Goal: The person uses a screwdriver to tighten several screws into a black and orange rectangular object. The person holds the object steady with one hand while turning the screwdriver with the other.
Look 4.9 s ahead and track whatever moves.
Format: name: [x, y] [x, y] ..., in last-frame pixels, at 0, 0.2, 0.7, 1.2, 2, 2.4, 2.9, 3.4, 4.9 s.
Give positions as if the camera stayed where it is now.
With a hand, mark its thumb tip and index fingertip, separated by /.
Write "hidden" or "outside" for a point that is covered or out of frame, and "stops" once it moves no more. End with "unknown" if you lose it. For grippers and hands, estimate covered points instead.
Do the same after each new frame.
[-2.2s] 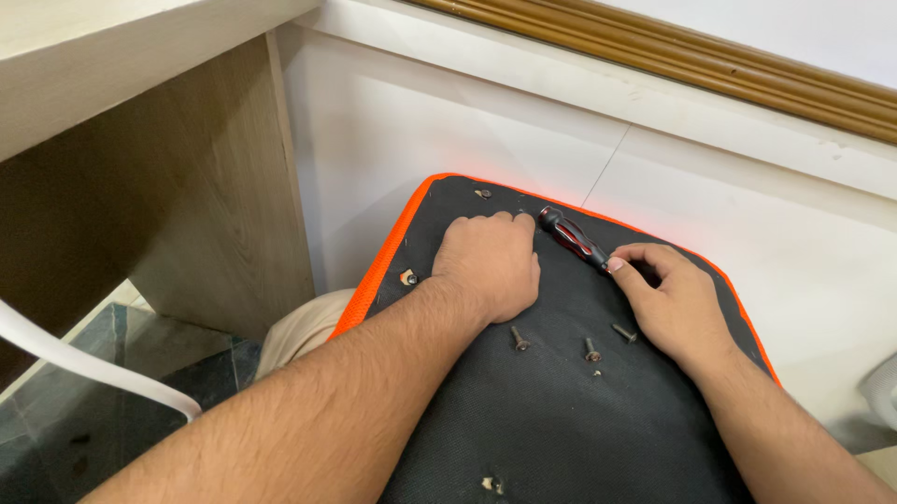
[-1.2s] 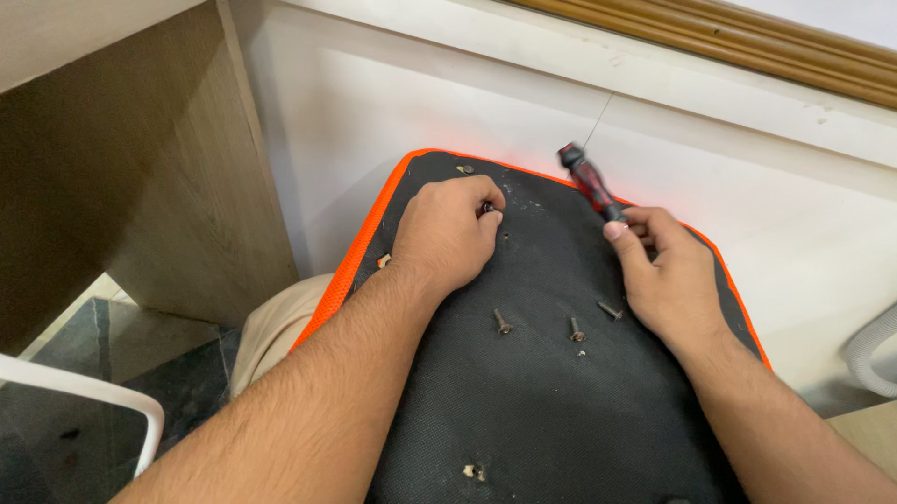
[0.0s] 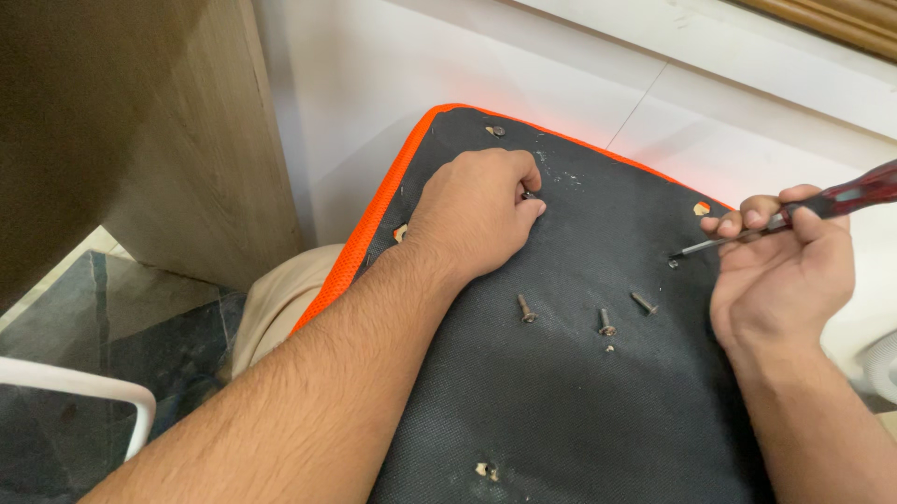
black and red screwdriver: [810, 210] [812, 208] [799, 207] [788, 213] [798, 212] [816, 216] [815, 209] [792, 190] [789, 190]
left hand: [536, 207]/[529, 192] [535, 207]/[528, 192] [538, 212]/[535, 202] [537, 210]/[541, 200] [532, 209]/[543, 197] [517, 206]/[544, 198] [522, 201]/[543, 193] [530, 213]/[550, 204] [536, 214]/[544, 209]
right hand: [807, 220]/[794, 205] [802, 223]/[788, 208] [778, 224]/[768, 203] [777, 227]/[765, 208] [784, 222]/[768, 203] [809, 215]/[791, 204] [796, 216]/[781, 206] [766, 198]/[754, 178] outside/[833, 157]

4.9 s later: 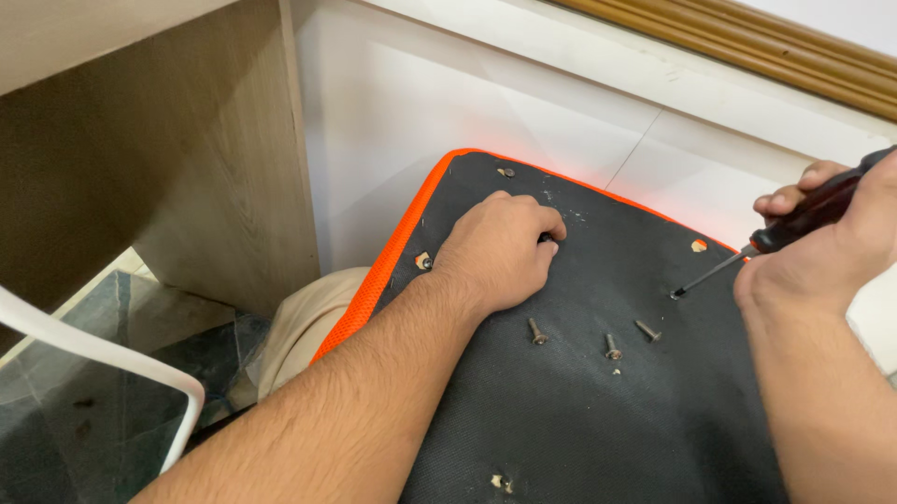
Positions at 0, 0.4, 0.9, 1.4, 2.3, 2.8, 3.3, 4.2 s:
black and red screwdriver: [788, 228] [789, 232] [777, 204] [758, 203] [748, 204] [770, 216] [766, 211] [750, 209]
left hand: [550, 245]/[557, 240] [562, 252]/[565, 230] [672, 294]/[674, 272] [705, 277]/[680, 285] [702, 264]/[707, 246] [711, 273]/[704, 271] [707, 271]/[699, 268] [688, 282]/[684, 259]
right hand: [890, 186]/[828, 199] [864, 208]/[797, 206] [759, 211]/[695, 206] [719, 223]/[688, 218] [710, 241]/[698, 239] [720, 235]/[709, 244] [718, 237]/[712, 233] [711, 239]/[701, 243]

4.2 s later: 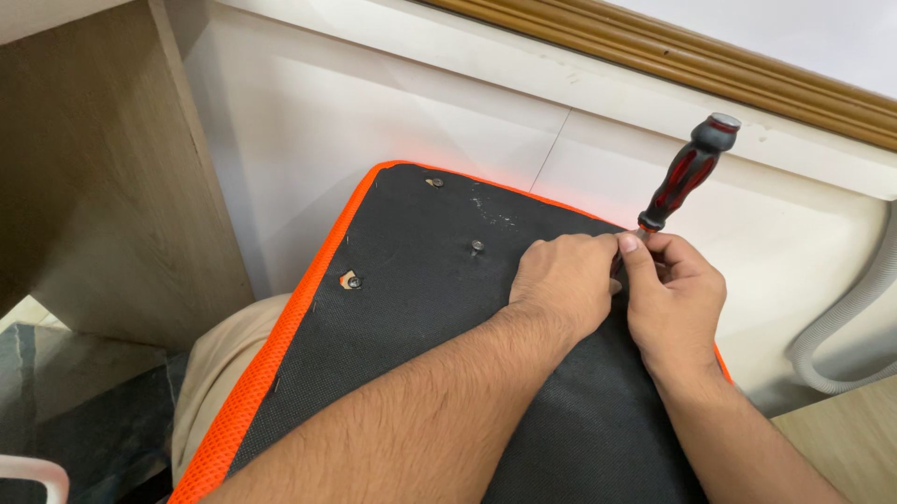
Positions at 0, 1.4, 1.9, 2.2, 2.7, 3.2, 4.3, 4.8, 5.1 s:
black and red screwdriver: [659, 210] [686, 215] [705, 231] [715, 234] [717, 236] [752, 243] [714, 235] [677, 210] [659, 208]
left hand: [613, 283]/[608, 261] [628, 281]/[613, 285] [617, 297]/[606, 282] [615, 300]/[599, 286] [596, 307]/[600, 295] [613, 297]/[594, 280] [614, 297]/[605, 276] [614, 301]/[601, 284] [612, 299]/[600, 283]
right hand: [629, 240]/[621, 245] [637, 245]/[622, 243] [637, 243]/[622, 242] [644, 248]/[636, 269] [639, 249]/[638, 262] [678, 242]/[648, 268] [645, 249]/[631, 277] [631, 245]/[630, 265] [624, 249]/[621, 254]

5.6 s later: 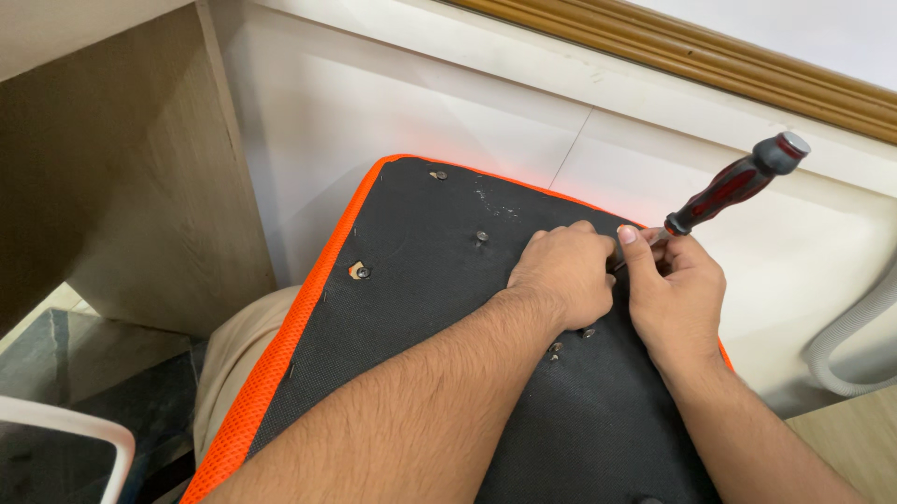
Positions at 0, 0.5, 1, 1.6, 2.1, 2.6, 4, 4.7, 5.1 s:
black and red screwdriver: [697, 211] [694, 199] [701, 204] [684, 197] [694, 201] [706, 215] [716, 222] stops
small metal screw: [481, 238] [481, 238] [481, 238] [481, 238] [481, 238] hidden [466, 216] [476, 246] [474, 219]
left hand: [610, 285]/[602, 266] [614, 286]/[603, 272] [601, 282]/[615, 275] [614, 287]/[602, 274] [605, 255]/[598, 257] [496, 234]/[470, 222] [468, 217]/[472, 212] [460, 247]/[473, 244] [478, 216]/[466, 216]
right hand: [627, 233]/[630, 247] [638, 235]/[631, 243] [635, 243]/[639, 231] [636, 241]/[635, 226] [631, 245]/[629, 233] [636, 242]/[622, 235] [646, 241]/[624, 240] stops

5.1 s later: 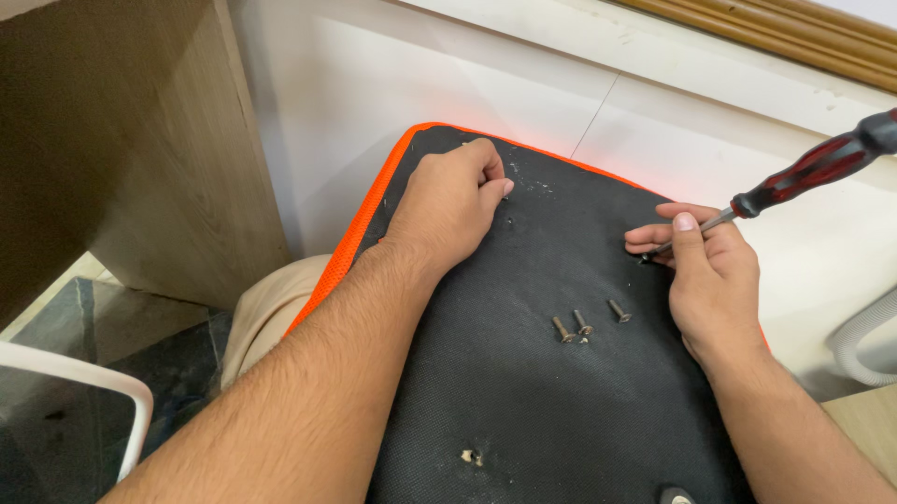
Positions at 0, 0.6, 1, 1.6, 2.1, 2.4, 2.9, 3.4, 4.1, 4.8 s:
black and red screwdriver: [765, 195] [758, 200] [704, 184] [610, 149] [589, 144] [644, 152] [635, 164] [618, 157] [626, 166] [606, 165]
small metal screw: [505, 186] hidden hidden hidden hidden [485, 209] [497, 177] [498, 190] hidden hidden
left hand: [504, 188]/[491, 188] [472, 227]/[505, 217] [483, 228]/[504, 227] [496, 228]/[495, 222] [495, 226]/[494, 224] [483, 217]/[500, 201] [513, 193]/[491, 177] [508, 204]/[502, 191] [507, 205]/[502, 192] [516, 210]/[509, 203]
right hand: [685, 217]/[661, 214] [697, 213]/[660, 217] [625, 186]/[587, 204] [549, 181]/[530, 210] [536, 184]/[522, 213] [583, 171]/[555, 201] [566, 182]/[541, 206] [560, 191]/[535, 223] [562, 193]/[535, 221] [553, 203]/[536, 239]

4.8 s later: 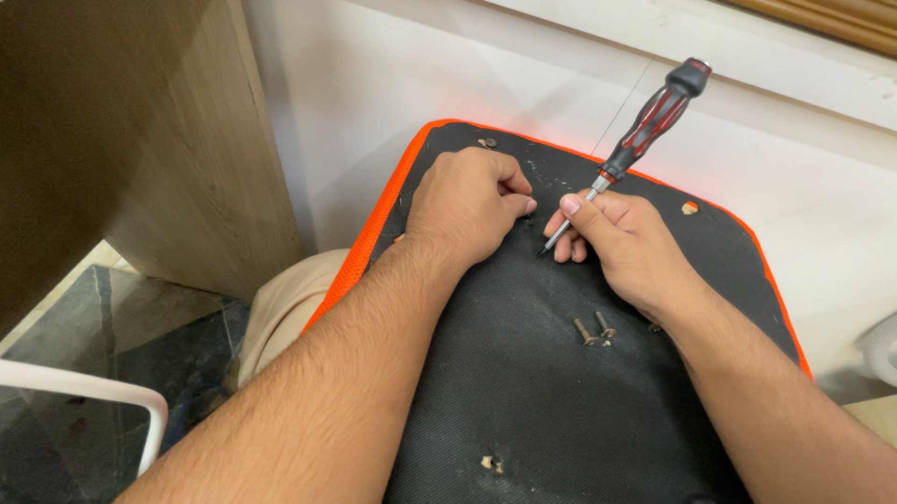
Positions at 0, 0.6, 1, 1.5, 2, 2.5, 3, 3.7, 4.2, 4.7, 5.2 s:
black and red screwdriver: [622, 158] [622, 159] [622, 159] [622, 160] [622, 161] [623, 161] [626, 162] [661, 172] [622, 191] [593, 210] [589, 210]
left hand: [528, 206]/[521, 198] [524, 213]/[530, 204] [526, 216]/[525, 211] [529, 212]/[536, 160] [528, 215]/[528, 183] [523, 218]/[524, 176] [520, 219]/[525, 181] [572, 225]/[550, 217] [540, 219]/[519, 218] [506, 213]/[511, 220] [508, 220]/[519, 203]

